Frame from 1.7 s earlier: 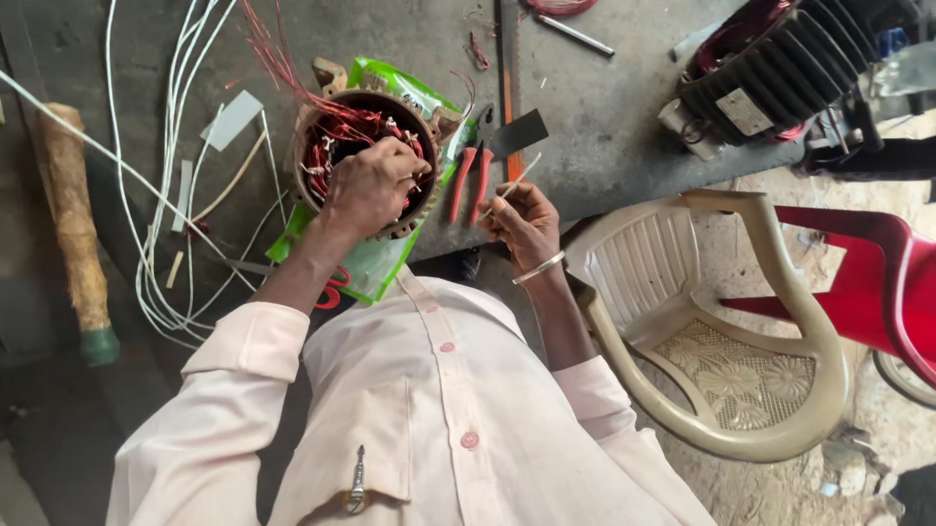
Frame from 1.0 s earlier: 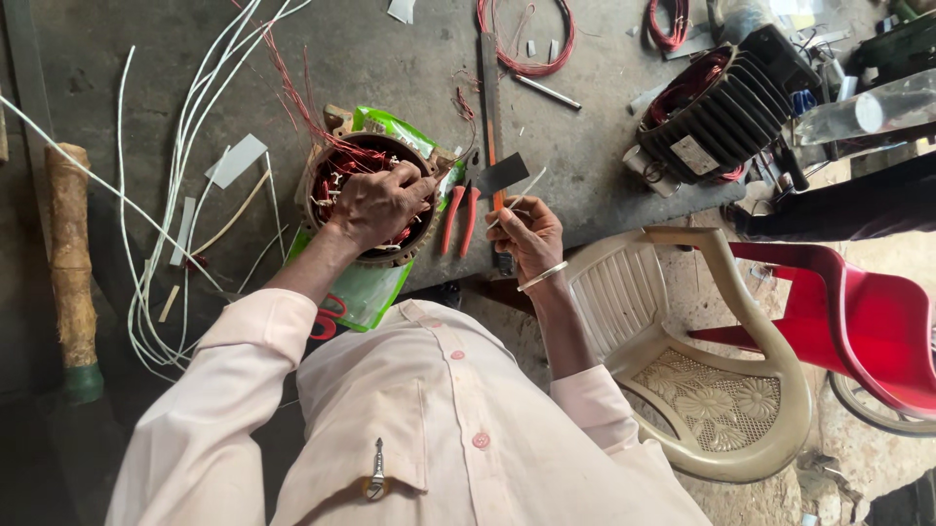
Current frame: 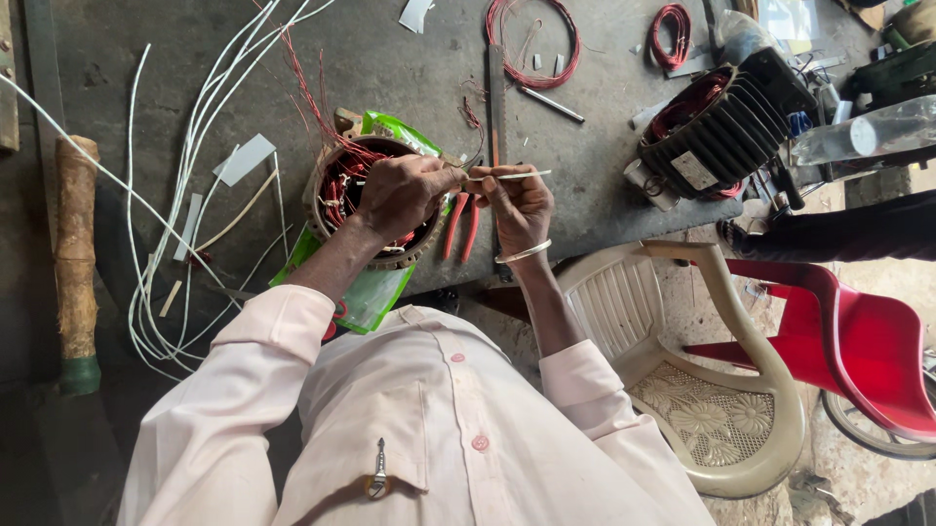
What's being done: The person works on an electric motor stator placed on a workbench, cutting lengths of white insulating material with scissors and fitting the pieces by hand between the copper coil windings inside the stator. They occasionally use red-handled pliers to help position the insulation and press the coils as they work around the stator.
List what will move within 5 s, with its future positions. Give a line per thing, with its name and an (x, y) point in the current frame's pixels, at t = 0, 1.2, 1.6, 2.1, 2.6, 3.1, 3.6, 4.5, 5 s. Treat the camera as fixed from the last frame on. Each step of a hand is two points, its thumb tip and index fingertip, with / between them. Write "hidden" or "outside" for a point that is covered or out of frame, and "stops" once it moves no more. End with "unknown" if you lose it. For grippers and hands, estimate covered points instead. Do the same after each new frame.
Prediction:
thin white insulating sleeve: (509, 177) (481, 167) (490, 181) (477, 203) (480, 195) (484, 181) (461, 177) (458, 188) (445, 183)
left hand: (445, 187)/(459, 181) (448, 193)/(455, 184) (443, 191)/(451, 182) (429, 193)/(438, 187) (433, 192)/(437, 188) (438, 188)/(437, 185) (430, 188)/(433, 181) (416, 179)/(417, 167) (416, 176)/(413, 165)
right hand: (491, 180)/(493, 173) (474, 181)/(477, 175) (454, 192)/(459, 181) (448, 204)/(449, 189) (444, 201)/(443, 185) (442, 184)/(439, 174) (433, 186)/(432, 176) (421, 192)/(422, 178) (412, 184)/(415, 176)

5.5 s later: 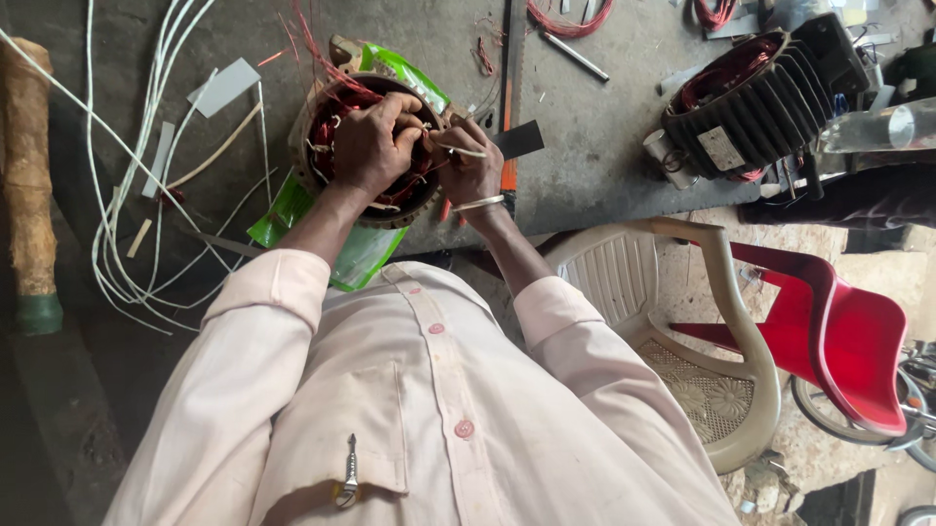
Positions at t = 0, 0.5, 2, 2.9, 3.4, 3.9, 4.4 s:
thin white insulating sleeve: (459, 150) (468, 151) (463, 118) (466, 109) (444, 106) (444, 111) (428, 124)
left hand: (423, 124)/(420, 102) (417, 125)/(421, 110) (426, 109)/(414, 101) (420, 106)/(418, 95) (414, 105)/(424, 94) (413, 109)/(412, 101) (387, 112)/(408, 101)
right hand: (422, 138)/(430, 133) (431, 145)/(437, 141) (434, 116)/(442, 116) (424, 118)/(425, 111) (422, 110)/(427, 111) (404, 122)/(416, 115) (435, 115)/(433, 102)

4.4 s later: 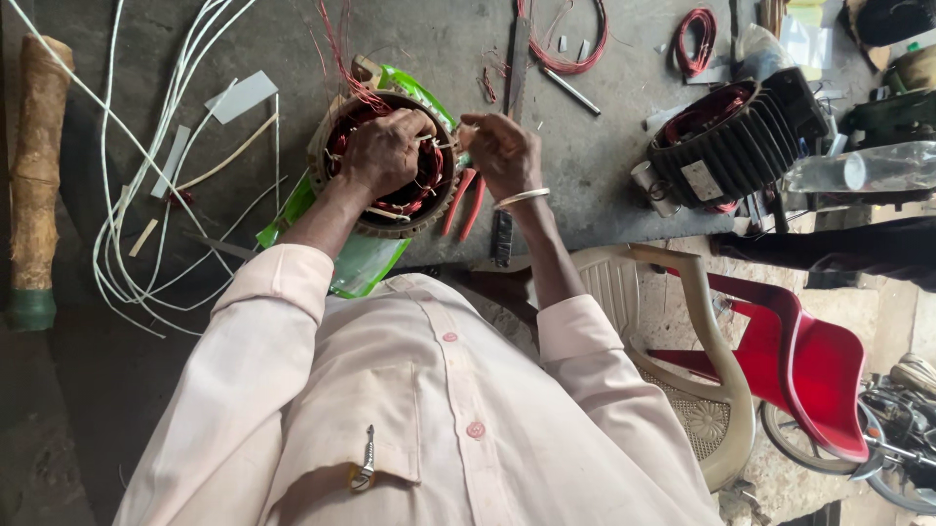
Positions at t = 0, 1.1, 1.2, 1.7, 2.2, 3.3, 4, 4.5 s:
thin white insulating sleeve: (455, 142) hidden hidden (498, 197) (525, 193) (515, 180) stops
left hand: (419, 128)/(439, 119) (421, 158)/(429, 149) (398, 178)/(422, 171) (445, 199)/(440, 176) (452, 199)/(446, 194) (459, 201)/(460, 191) stops
right hand: (462, 134)/(461, 122) (499, 182)/(499, 173) (470, 215)/(468, 205) (482, 209)/(488, 204) (495, 195)/(505, 190) (485, 191)/(496, 178) (479, 194)/(493, 180) (477, 194)/(492, 181)

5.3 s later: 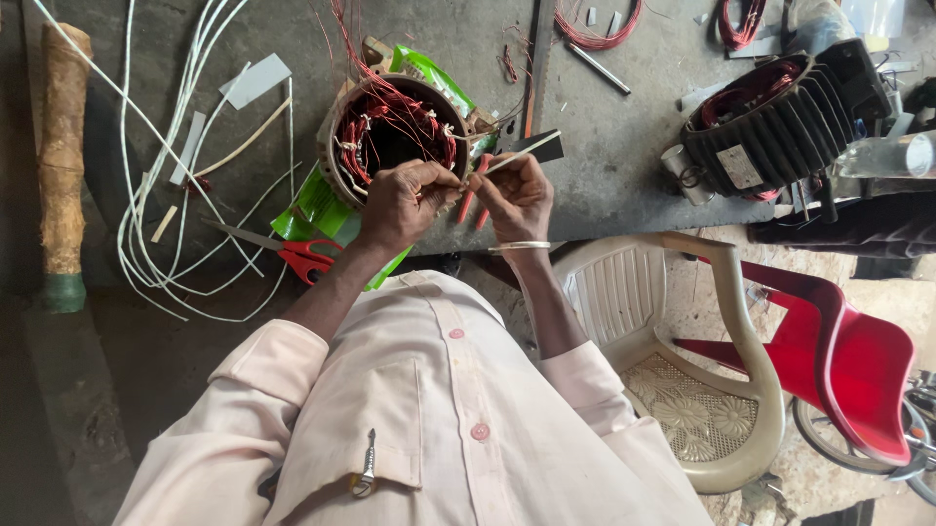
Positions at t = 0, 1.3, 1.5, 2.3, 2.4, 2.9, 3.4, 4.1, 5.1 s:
thin white insulating sleeve: (518, 155) (479, 171) (482, 174) (436, 188) (429, 197) (445, 205) (436, 195) (457, 213) (467, 189)
left hand: (462, 191)/(458, 181) (412, 200)/(424, 194) (414, 195)/(418, 193) (414, 194)/(417, 194) (411, 194)/(414, 196) (418, 201)/(416, 198) (415, 199)/(412, 195) (413, 199)/(413, 195) (425, 200)/(412, 192)
right hand: (474, 180)/(490, 167) (452, 191)/(450, 172) (441, 185)/(444, 185) (426, 199)/(430, 188) (431, 197)/(436, 192) (456, 211)/(455, 207) (446, 198)/(448, 192) (445, 195)/(436, 198) (430, 183)/(439, 206)

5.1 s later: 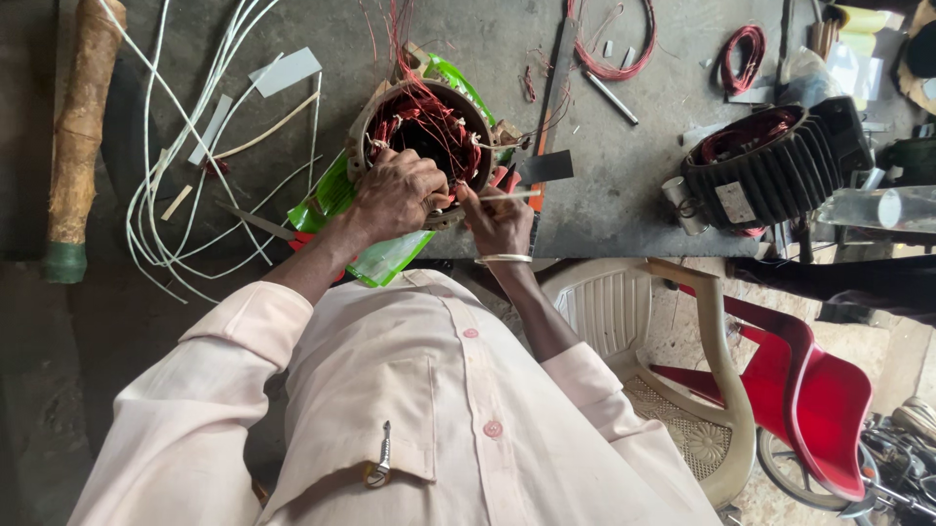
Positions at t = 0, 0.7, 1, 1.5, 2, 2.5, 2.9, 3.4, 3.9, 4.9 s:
thin white insulating sleeve: (494, 197) (503, 187) (499, 188) (497, 178) (492, 192) (484, 202) (487, 205) (490, 186) (493, 187) (495, 192)
left hand: (455, 204)/(442, 195) (455, 200)/(443, 192) (457, 200)/(443, 192) (456, 201)/(441, 194) (441, 211)/(440, 199) (436, 203)/(433, 198) (443, 202)/(434, 197) (443, 205)/(433, 197) (442, 201)/(434, 196) (482, 203)/(483, 190)
right hand: (460, 188)/(464, 211) (479, 180)/(476, 203) (499, 177)/(492, 195) (481, 168)/(490, 189) (458, 196)/(459, 194) (449, 193)/(460, 208) (451, 195)/(453, 209) (460, 183)/(457, 206) (471, 177)/(475, 203) (516, 196)/(499, 206)

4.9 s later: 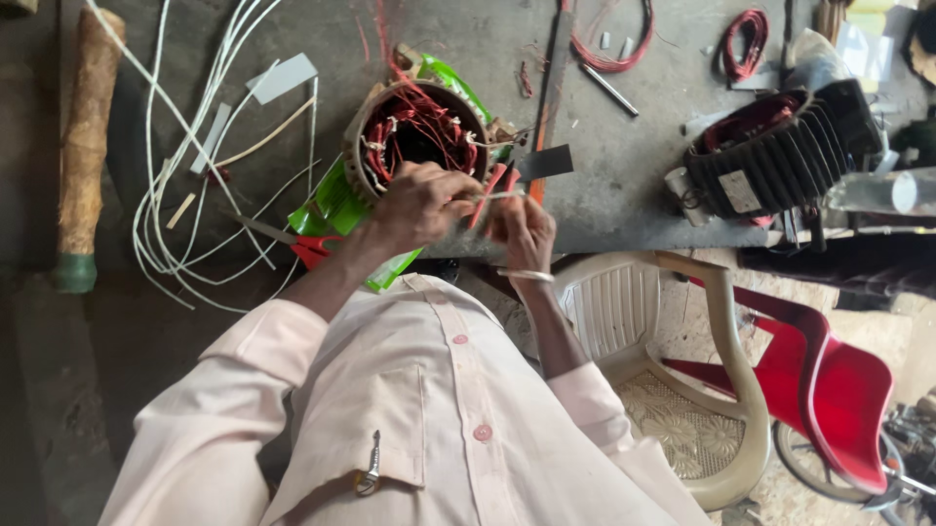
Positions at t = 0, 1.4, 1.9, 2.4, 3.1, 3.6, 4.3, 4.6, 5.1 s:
thin white insulating sleeve: (488, 196) (496, 191) (478, 207) (472, 217) (477, 210) (469, 206) (457, 211) (449, 211) (434, 216)
red-handled scissors: (298, 243) (513, 302) (510, 266) (539, 238) (536, 198) stops
left hand: (475, 208)/(476, 194) (492, 194)/(494, 192) (492, 212)/(492, 217) (483, 230)/(472, 215) (483, 216)/(466, 213) (461, 212)/(453, 205) (420, 213)/(416, 206) (421, 212)/(416, 204) (412, 209)/(414, 201)
right hand: (510, 198)/(494, 208) (503, 348)/(513, 296) (496, 302)/(513, 257) (531, 253)/(546, 231) (473, 215)/(478, 203) (459, 205)/(464, 209) (445, 215)/(441, 205) (435, 213)/(435, 205) (435, 220)/(423, 208)

